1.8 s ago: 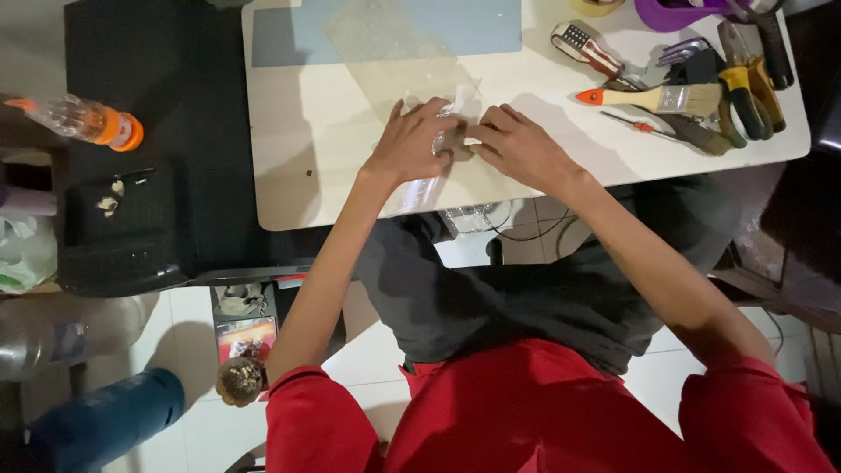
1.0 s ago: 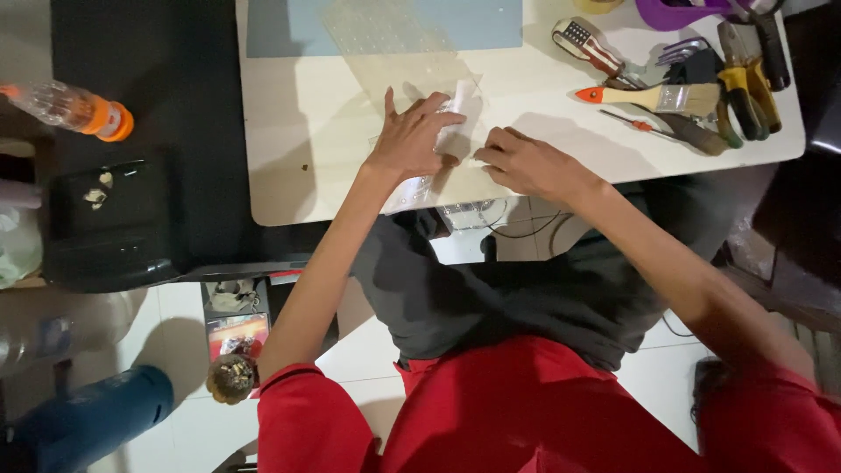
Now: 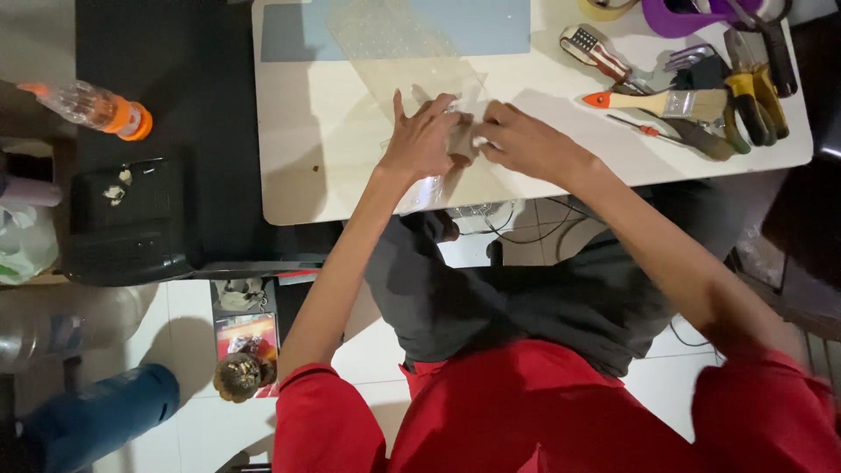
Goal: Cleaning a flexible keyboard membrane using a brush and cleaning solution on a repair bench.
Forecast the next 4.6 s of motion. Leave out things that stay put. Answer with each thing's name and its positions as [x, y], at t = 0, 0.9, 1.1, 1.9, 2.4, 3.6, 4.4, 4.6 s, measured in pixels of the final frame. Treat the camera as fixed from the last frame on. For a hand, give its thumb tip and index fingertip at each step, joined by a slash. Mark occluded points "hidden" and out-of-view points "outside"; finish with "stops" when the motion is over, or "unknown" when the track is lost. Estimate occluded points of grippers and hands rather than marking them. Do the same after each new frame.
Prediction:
small white eraser: [480, 141] [494, 159] [484, 159] [505, 184] [500, 144] [503, 156] [479, 132] [489, 172]
left hand: [464, 163]/[466, 122] [466, 181]/[472, 125] [462, 175]/[472, 122] [467, 184]/[473, 124] [467, 186]/[469, 122] [468, 184]/[472, 125] [463, 194]/[465, 130] [460, 191]/[471, 123]
right hand: [485, 147]/[480, 142] [498, 166]/[496, 156] [498, 166]/[495, 159] [507, 180]/[503, 171] [510, 144]/[494, 138] [501, 157]/[500, 151] [479, 139]/[477, 131] [494, 175]/[491, 171]

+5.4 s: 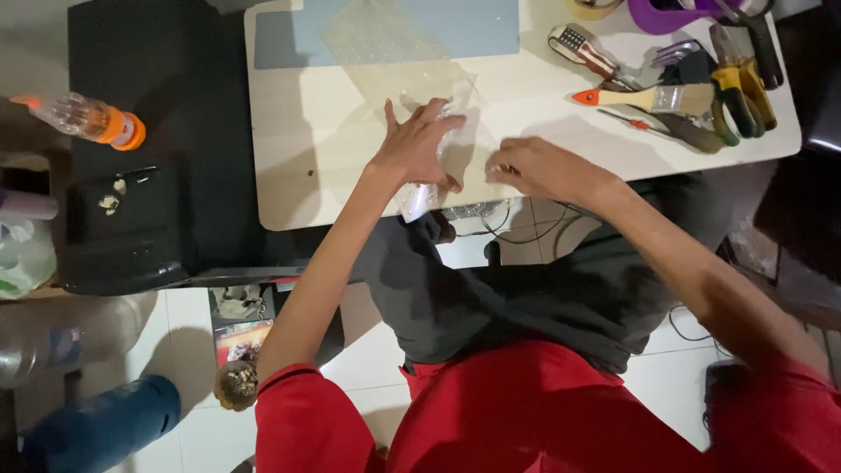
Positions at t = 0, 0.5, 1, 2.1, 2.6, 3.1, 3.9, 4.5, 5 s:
clear flexible keyboard membrane: [415, 100] [416, 99] [416, 99] [415, 102] [416, 99] [415, 100] [421, 88] stops
small white eraser: [497, 171] [496, 163] [496, 159] [479, 160] [485, 194] [484, 199] [498, 116] [485, 119] [487, 118]
left hand: [455, 191]/[465, 123] [454, 192]/[465, 121] [456, 191]/[465, 123] [455, 192]/[465, 123] [458, 191]/[467, 123] [458, 191]/[465, 123] [450, 141]/[455, 91] [443, 128]/[441, 73] [445, 162]/[398, 68]
right hand: [489, 173]/[486, 172] [493, 164]/[488, 161] [493, 158]/[489, 153] [475, 166]/[472, 162] [483, 196]/[479, 193] [485, 199]/[480, 191] [494, 122]/[492, 112] [486, 118]/[485, 112] [486, 127]/[485, 115]

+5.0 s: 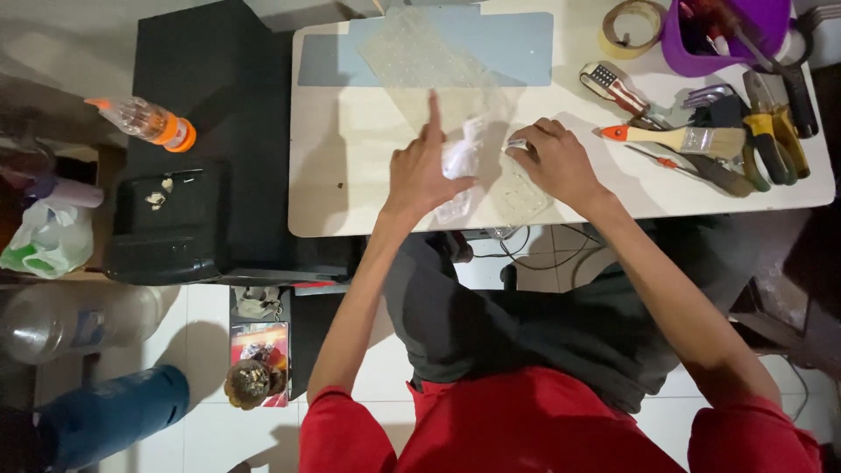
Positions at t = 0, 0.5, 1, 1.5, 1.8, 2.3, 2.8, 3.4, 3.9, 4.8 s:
small white eraser: [515, 145] [515, 150] [486, 174] [480, 149] [484, 146] [483, 154] [482, 158] [486, 148] [484, 155] [507, 179]
left hand: [472, 184]/[435, 93] [455, 160]/[438, 120] [450, 130]/[438, 86] [469, 202]/[477, 190] [471, 194]/[466, 167] [477, 199]/[468, 181] [478, 197]/[470, 180] [475, 199]/[466, 171] [480, 198]/[474, 153] [488, 201]/[470, 162]
right hand: [513, 153]/[514, 142] [515, 153]/[511, 145] [490, 177]/[482, 163] [486, 157]/[483, 145] [485, 154]/[485, 146] [482, 162]/[481, 150] [482, 164]/[479, 155] [485, 157]/[478, 147] [488, 159]/[476, 152] [508, 187]/[505, 183]

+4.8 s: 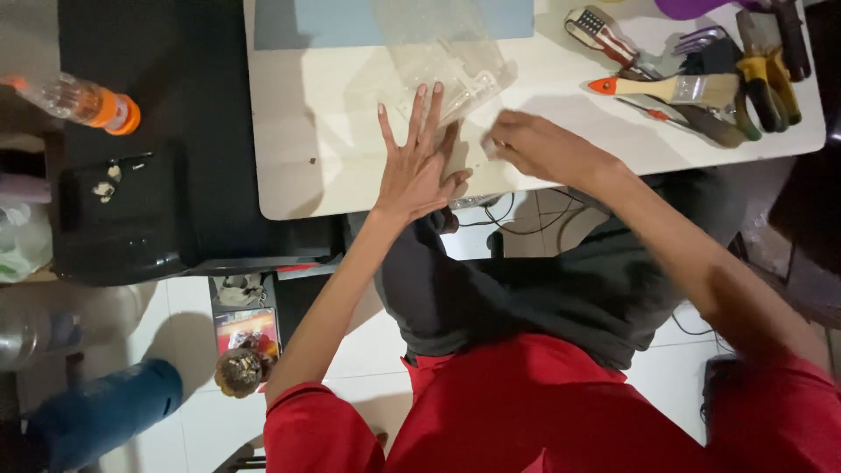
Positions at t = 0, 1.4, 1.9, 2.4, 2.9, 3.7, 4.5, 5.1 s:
small white eraser: [491, 145] [483, 168] [483, 133] [487, 131] [520, 151] [494, 130] [501, 113] [493, 89]
left hand: [473, 169]/[452, 127] [477, 173]/[458, 123] [466, 173]/[455, 125] [470, 175]/[460, 124] [473, 183]/[464, 138] [449, 134]/[454, 130] [439, 138]/[453, 129] [421, 113]/[450, 112]
right hand: [493, 153]/[490, 149] [504, 171]/[481, 168] [480, 145]/[481, 139] [488, 141]/[492, 142] [517, 161]/[511, 144] [493, 142]/[492, 125] [499, 123]/[494, 105] [489, 96]/[488, 84]

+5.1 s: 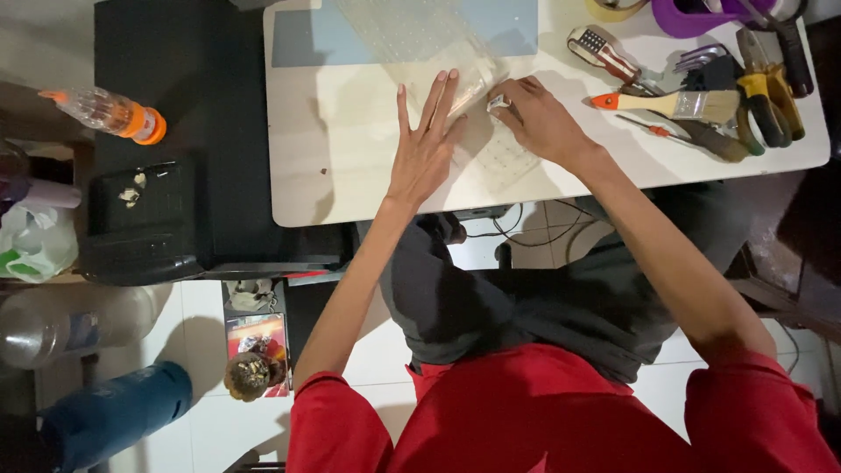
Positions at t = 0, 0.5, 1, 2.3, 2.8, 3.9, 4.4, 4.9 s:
small white eraser: [498, 102] [493, 117] hidden [517, 153] [526, 157] [543, 168] [536, 154] [516, 146]
left hand: [428, 126]/[456, 124] [437, 129]/[462, 111] [467, 151]/[474, 131] [504, 192]/[487, 124] [503, 194]/[486, 126] [505, 192]/[490, 123] [503, 191]/[490, 125] [502, 199]/[489, 123]
right hand: [494, 110]/[492, 98] [510, 116]/[500, 119] [497, 122]/[506, 122] [514, 160]/[515, 157] [529, 166]/[526, 163] [545, 176]/[543, 170] [528, 164]/[530, 152] [514, 157]/[509, 145]

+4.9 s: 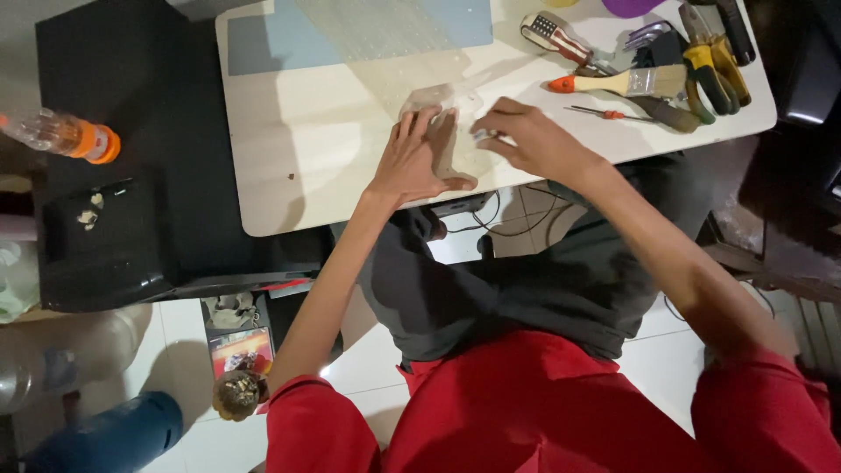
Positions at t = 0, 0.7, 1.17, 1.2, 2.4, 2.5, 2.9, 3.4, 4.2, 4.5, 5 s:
small white eraser: [481, 134] [458, 139] [475, 150] [476, 158] [483, 173] [489, 172] [485, 179] [492, 173] [485, 174] [501, 165] [492, 174]
left hand: [473, 188]/[453, 114] [474, 191]/[453, 114] [472, 193]/[454, 113] [472, 193]/[454, 112] [466, 171]/[483, 140] [461, 167]/[482, 138] [462, 171]/[484, 137] [461, 172]/[486, 137] [462, 172]/[483, 139] [464, 174]/[482, 140] [474, 174]/[468, 85]
right hand: [480, 145]/[474, 134] [460, 151]/[454, 142] [482, 168]/[480, 161] [483, 176]/[480, 170] [481, 178]/[479, 165] [485, 179]/[482, 165] [476, 183]/[478, 171] [482, 178]/[485, 167] [479, 179]/[479, 167] [489, 167]/[492, 158] [484, 180]/[484, 167]

